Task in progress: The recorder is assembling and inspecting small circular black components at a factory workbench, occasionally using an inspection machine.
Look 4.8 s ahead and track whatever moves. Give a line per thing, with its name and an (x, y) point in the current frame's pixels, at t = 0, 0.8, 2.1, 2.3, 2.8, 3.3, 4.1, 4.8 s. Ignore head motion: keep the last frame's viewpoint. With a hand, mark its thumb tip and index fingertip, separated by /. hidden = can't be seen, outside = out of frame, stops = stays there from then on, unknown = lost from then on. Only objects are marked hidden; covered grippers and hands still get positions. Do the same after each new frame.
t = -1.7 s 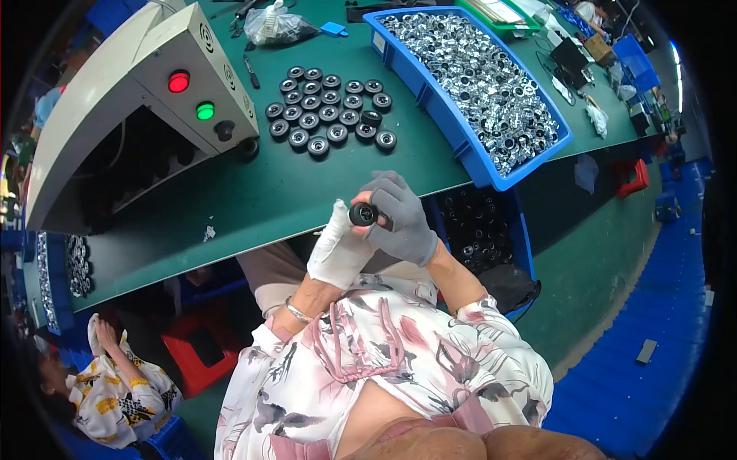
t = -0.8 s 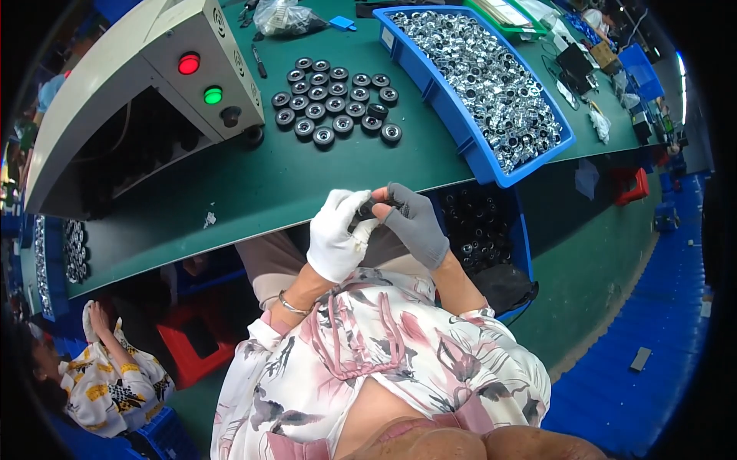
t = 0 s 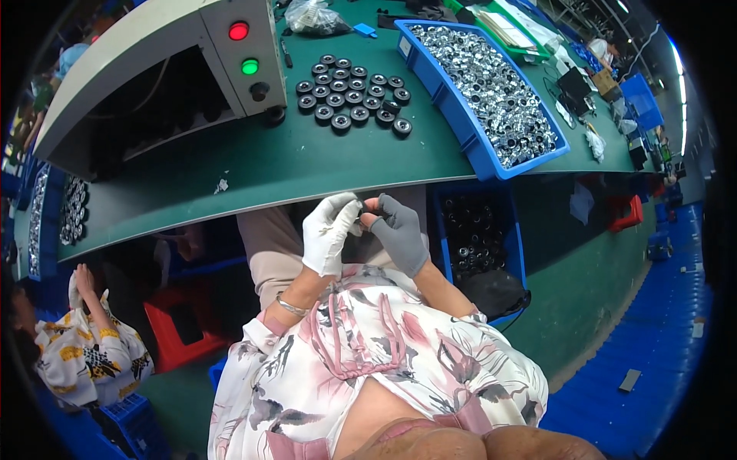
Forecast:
small black wheel with chrome hub: (363, 213) (360, 214) (364, 222) (365, 219) (367, 218) (374, 223) (371, 217) (363, 220)
left hand: (349, 202)/(353, 197) (366, 220)/(365, 209) (373, 235)/(368, 232) (350, 206)/(369, 217) (361, 212)/(372, 209) (370, 225)/(374, 218) (361, 215)/(368, 206) (362, 227)/(357, 213)
right hand: (363, 216)/(362, 208) (368, 223)/(366, 199) (364, 233)/(367, 205) (362, 232)/(364, 204) (362, 232)/(364, 205) (370, 234)/(371, 209) (364, 235)/(368, 200) (373, 232)/(375, 214)

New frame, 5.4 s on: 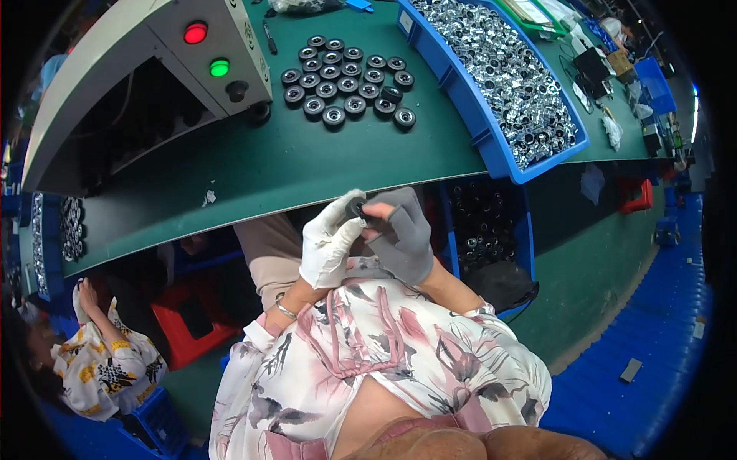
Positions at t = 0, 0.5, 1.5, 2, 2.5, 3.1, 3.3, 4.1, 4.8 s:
small black wheel with chrome hub: (357, 208) (368, 222) (370, 221) (373, 226) stops
left hand: (359, 222)/(360, 196) (365, 228)/(372, 212) (372, 233)/(368, 204) (364, 232)/(362, 200) (368, 234)/(360, 194) (361, 221)/(365, 220) (359, 220)/(366, 221) (368, 235)/(367, 224) (361, 225)/(379, 228)
right hand: (368, 227)/(369, 210) (370, 232)/(367, 208) (382, 216)/(382, 219) (372, 235)/(371, 196) (381, 228)/(365, 220) (374, 235)/(373, 226) (375, 236)/(376, 227) (382, 221)/(381, 222) (370, 248)/(367, 219)

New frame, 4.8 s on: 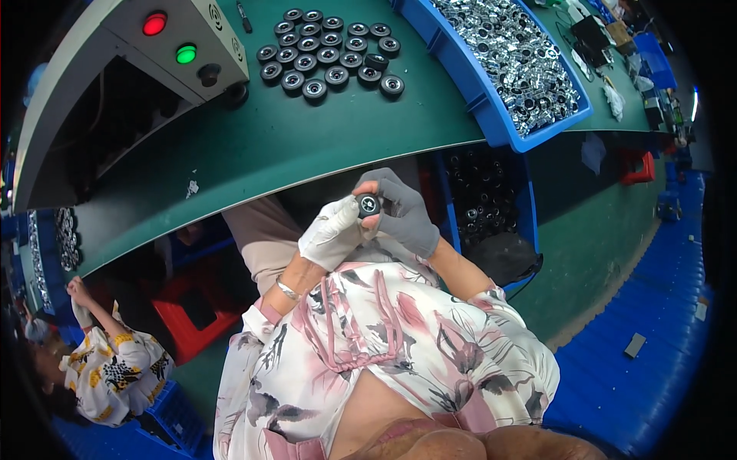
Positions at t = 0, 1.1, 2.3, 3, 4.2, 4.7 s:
small black wheel with chrome hub: (367, 205) (361, 205) (368, 202) (376, 196) (347, 195) (342, 195)
left hand: (351, 202)/(371, 204) (358, 205)/(368, 194) (382, 206)/(367, 190) (378, 209)/(374, 192) (338, 199)/(342, 188) (343, 202)/(347, 191)
right hand: (362, 227)/(358, 196) (359, 219)/(354, 193) (366, 211)/(363, 190) (366, 210)/(370, 185) (357, 201)/(350, 188) (354, 198)/(351, 191)

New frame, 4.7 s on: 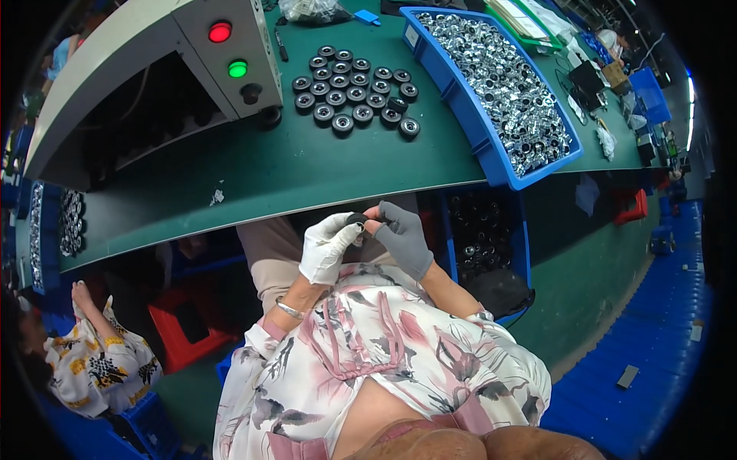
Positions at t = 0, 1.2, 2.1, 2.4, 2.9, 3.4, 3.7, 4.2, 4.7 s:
small black wheel with chrome hub: (357, 222) (357, 223) (286, 215) (203, 202) (195, 180) (190, 159) (190, 160) (225, 108) (213, 108)
small black wheel with chrome hub: hidden hidden hidden hidden hidden hidden hidden (274, 142) (301, 162)
left hand: (357, 228)/(361, 219) (358, 230)/(353, 218) (296, 218)/(293, 203) (214, 202)/(205, 190) (207, 180)/(203, 167) (206, 152)/(202, 144) (203, 156)/(200, 149) (231, 105)/(227, 95) (234, 168)/(233, 150)
right hand: (368, 225)/(365, 219) (368, 230)/(362, 214) (310, 206)/(299, 197) (237, 150)/(235, 139) (204, 115)/(203, 109) (216, 102)/(220, 99) (214, 118)/(215, 113) (277, 149)/(275, 130) (307, 170)/(299, 145)

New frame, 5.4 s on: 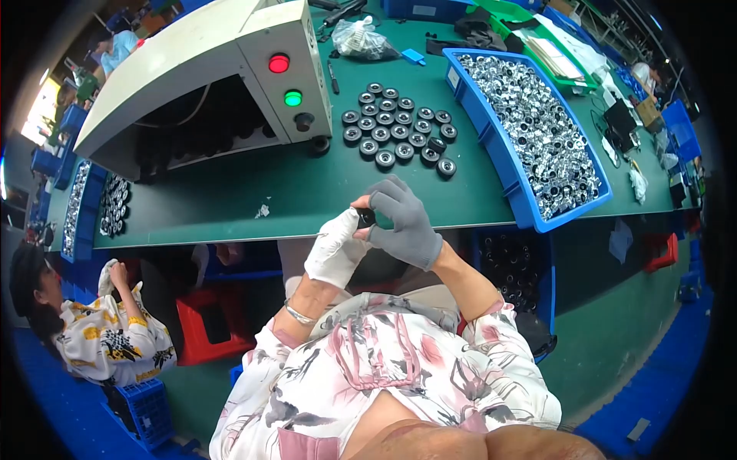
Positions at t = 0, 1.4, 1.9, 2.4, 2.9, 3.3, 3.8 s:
small black wheel with chrome hub: (365, 217) (414, 210) (401, 213) (396, 215) (398, 217) stops
left hand: (345, 212)/(365, 202) (362, 228)/(371, 220) (386, 219)/(388, 210) (395, 219)/(390, 208) (395, 221)/(396, 210) (399, 233)/(398, 218) (402, 235)/(399, 213)
right hand: (362, 235)/(360, 206) (434, 215)/(402, 206) (418, 213)/(388, 202) (406, 216)/(403, 214) (408, 218)/(403, 217) (406, 223)/(407, 225) (411, 222)/(411, 226)

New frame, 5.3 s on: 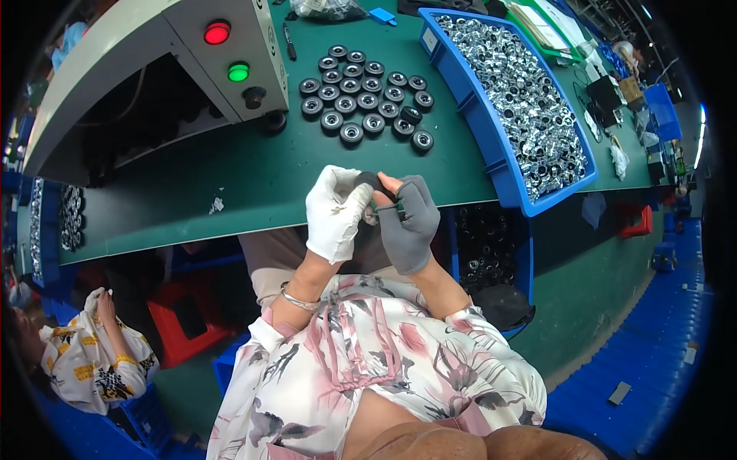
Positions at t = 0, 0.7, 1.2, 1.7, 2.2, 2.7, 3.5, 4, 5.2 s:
small black wheel with chrome hub: (370, 184) (375, 177) (377, 189) (373, 196) (375, 198) (352, 189) (356, 192) (347, 186) (350, 149)
left hand: (368, 185)/(360, 180) (366, 186)/(366, 178) (376, 203)/(376, 172) (379, 212)/(369, 182) (382, 218)/(373, 181) (362, 197)/(358, 173) (353, 197)/(351, 178) (346, 190)/(344, 177) (351, 151)/(349, 146)
right hand: (376, 195)/(381, 176) (383, 180)/(383, 168) (386, 196)/(381, 186) (382, 205)/(386, 203) (385, 212)/(393, 211) (373, 205)/(371, 187) (363, 204)/(363, 185) (356, 196)/(357, 177) (367, 154)/(369, 143)

